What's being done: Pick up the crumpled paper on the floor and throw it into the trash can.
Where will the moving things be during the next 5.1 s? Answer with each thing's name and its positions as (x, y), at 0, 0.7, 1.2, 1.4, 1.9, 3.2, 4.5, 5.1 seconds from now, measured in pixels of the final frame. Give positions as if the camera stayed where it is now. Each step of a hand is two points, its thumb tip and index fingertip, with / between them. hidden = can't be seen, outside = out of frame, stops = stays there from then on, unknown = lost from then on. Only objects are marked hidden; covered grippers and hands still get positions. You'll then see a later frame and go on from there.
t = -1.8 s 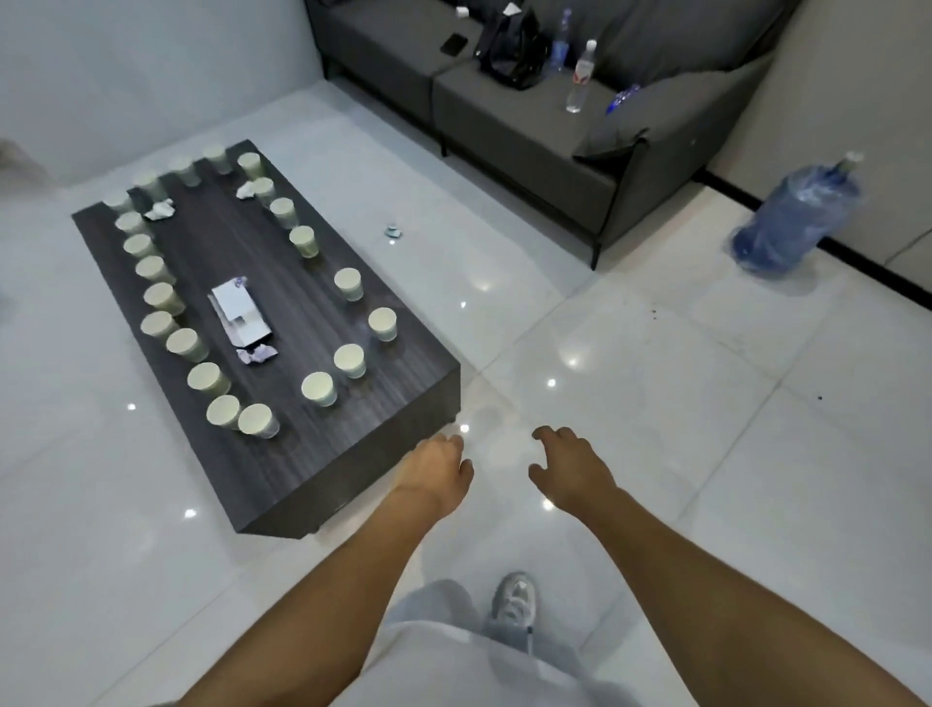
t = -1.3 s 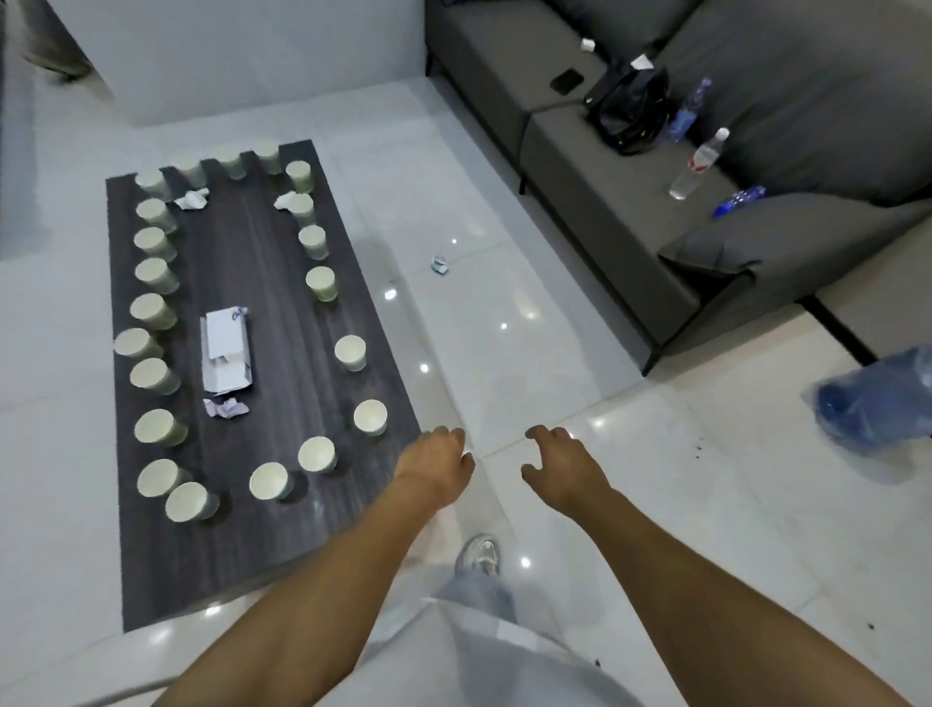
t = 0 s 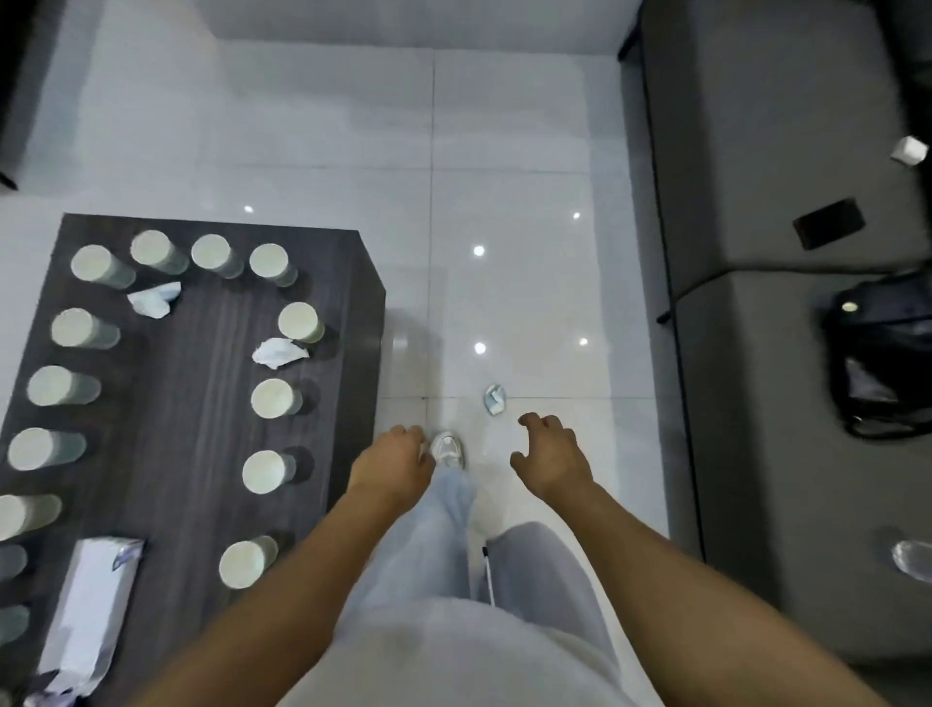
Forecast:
blue-gray crumpled paper: (495, 398) (495, 398) (486, 401) (480, 399) (432, 331) (236, 297) (167, 532) outside
white crumpled tissue: (278, 351) (278, 351) (278, 351) (278, 351) (278, 351) hidden (189, 580) outside
left hand: (426, 447)/(418, 440) (444, 395)/(439, 391) (444, 398)/(440, 395) (446, 388)/(441, 385) (393, 337)/(385, 336) (285, 342)/(268, 334) (190, 596)/(153, 605) outside
right hand: (518, 451)/(524, 417) (484, 402)/(491, 380) (486, 411)/(484, 391) (476, 405)/(477, 382) (430, 341)/(417, 310) (243, 306)/(216, 291) (188, 521)/(131, 551) outside

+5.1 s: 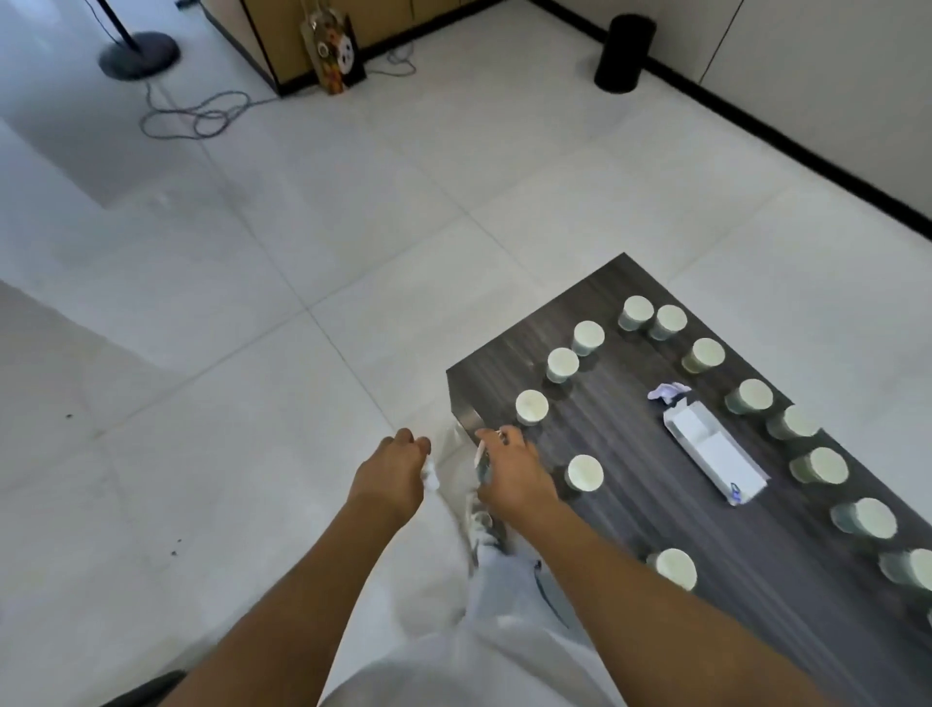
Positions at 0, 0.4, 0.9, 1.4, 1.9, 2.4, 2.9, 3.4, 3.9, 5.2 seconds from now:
blue-gray crumpled paper: (482, 461) (436, 308) (418, 162) (480, 76) outside outside outside outside outside hidden
white crumpled tissue: (430, 475) (387, 311) (365, 146) (442, 59) outside outside outside outside outside hidden
left hand: (414, 469)/(421, 456) (374, 296)/(383, 290) (355, 131)/(361, 132) (436, 42)/(443, 44) outside outside outside outside outside outside
right hand: (487, 475)/(480, 428) (440, 320)/(436, 287) (415, 166)/(423, 145) (476, 76)/(490, 60) outside outside outside outside outside outside

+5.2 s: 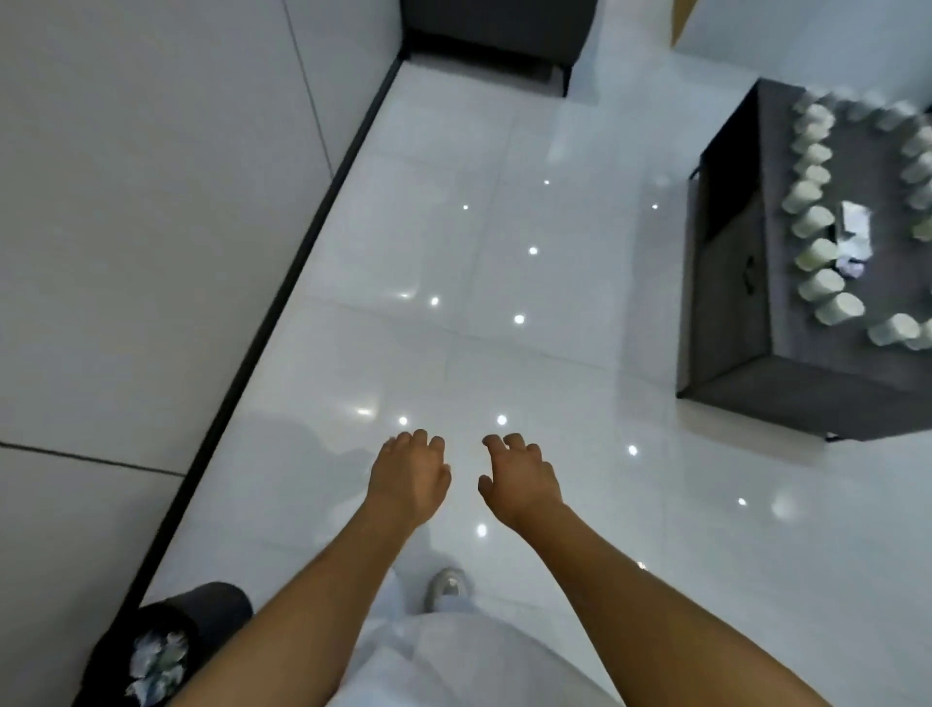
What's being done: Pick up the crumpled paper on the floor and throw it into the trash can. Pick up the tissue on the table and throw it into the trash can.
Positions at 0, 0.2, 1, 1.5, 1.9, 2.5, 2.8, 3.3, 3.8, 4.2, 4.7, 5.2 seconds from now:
purple crumpled paper: (850, 268) (850, 268) (850, 268) (850, 268) (850, 268) (850, 268) (850, 268) (858, 270) (910, 215) (889, 157) (836, 67) (852, 55)
left hand: (449, 457)/(437, 441) (535, 416)/(522, 403) (736, 227)/(723, 224) (841, 182)/(825, 184) (889, 149)/(878, 154) (922, 183)/(909, 189) (891, 220)/(881, 223) (879, 234)/(873, 239) (910, 216)/(914, 221) (892, 157)/(888, 158) (836, 66)/(835, 65) (857, 54)/(851, 55)
right hand: (485, 471)/(489, 435) (573, 435)/(580, 406) (762, 262)/(771, 258) (871, 214)/(875, 216) (914, 186)/(918, 195) (929, 227)/outside (878, 253)/(889, 262) (858, 267)/(871, 274) (898, 212)/(925, 209) (888, 168)/(911, 167) (862, 81)/(878, 85) (869, 84)/(881, 91)

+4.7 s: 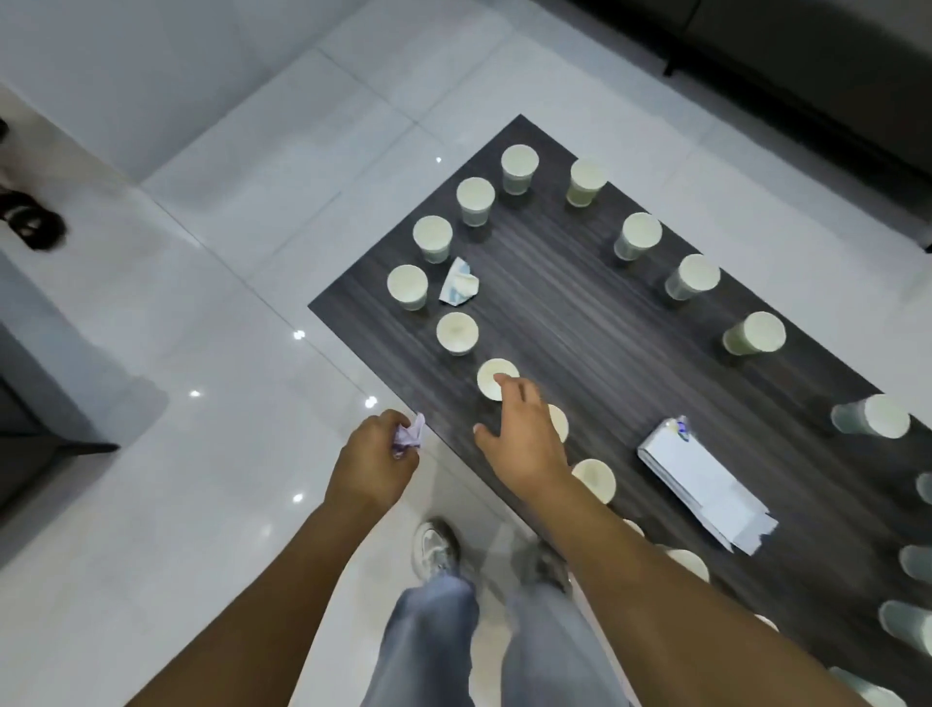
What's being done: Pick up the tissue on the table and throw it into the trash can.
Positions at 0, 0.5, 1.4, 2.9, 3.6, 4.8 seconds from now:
purple crumpled paper: (409, 433) (381, 305) (374, 260) (410, 200) (511, 672) hidden
white and light-blue crumpled paper: (459, 283) (459, 283) (456, 265) (462, 248) outside hidden
left hand: (411, 444)/(407, 442) (388, 308)/(380, 312) (381, 260)/(376, 257) (403, 205)/(408, 203) (502, 669)/(499, 660) unknown
right hand: (479, 420)/(498, 374) (453, 295)/(473, 267) (443, 296)/(450, 263) (414, 263)/(476, 234) outside unknown

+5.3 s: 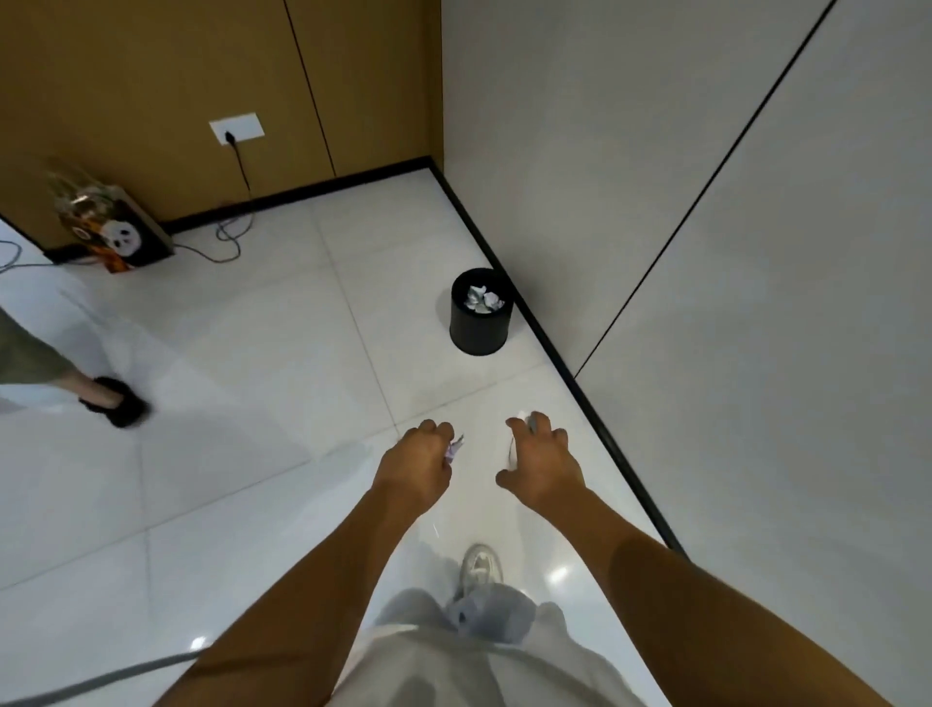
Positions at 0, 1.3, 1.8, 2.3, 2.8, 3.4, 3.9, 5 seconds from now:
purple crumpled paper: (453, 448) (464, 210) (475, 252) (475, 233) hidden hidden hidden hidden
white and light-blue crumpled paper: (518, 433) (494, 208) (482, 240) (482, 240) hidden hidden hidden hidden
left hand: (445, 450)/(447, 442) (459, 213)/(458, 212) (473, 255)/(471, 252) (474, 243)/(467, 238) (423, 227)/(412, 237) (372, 518)/(363, 539) outside unknown
right hand: (500, 469)/(512, 415) (488, 226)/(489, 212) (488, 262)/(490, 255) (484, 237)/(482, 231) (429, 221)/(414, 220) (367, 478)/(343, 488) outside outside

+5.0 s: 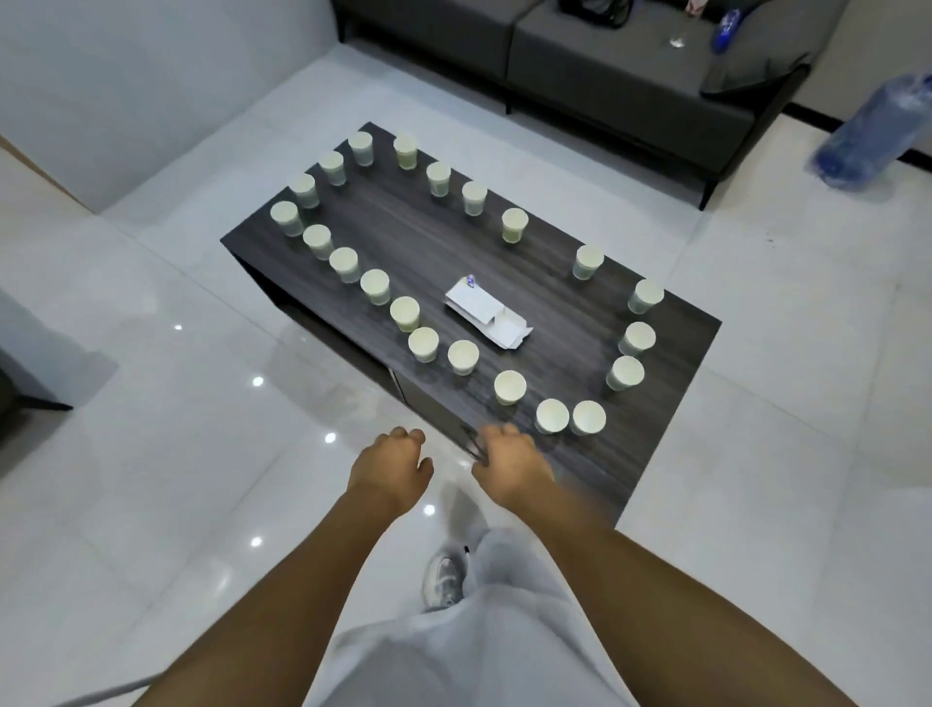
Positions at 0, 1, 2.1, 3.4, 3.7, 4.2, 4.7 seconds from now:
flattened white cardboard box: (488, 312) (484, 306) (502, 310) outside outside outside hidden
left hand: (427, 449)/(418, 432) (445, 279)/(441, 279) (460, 256)/(458, 258) outside outside outside unknown
right hand: (482, 457)/(485, 433) (468, 298)/(480, 281) (474, 299)/(490, 265) outside outside unknown

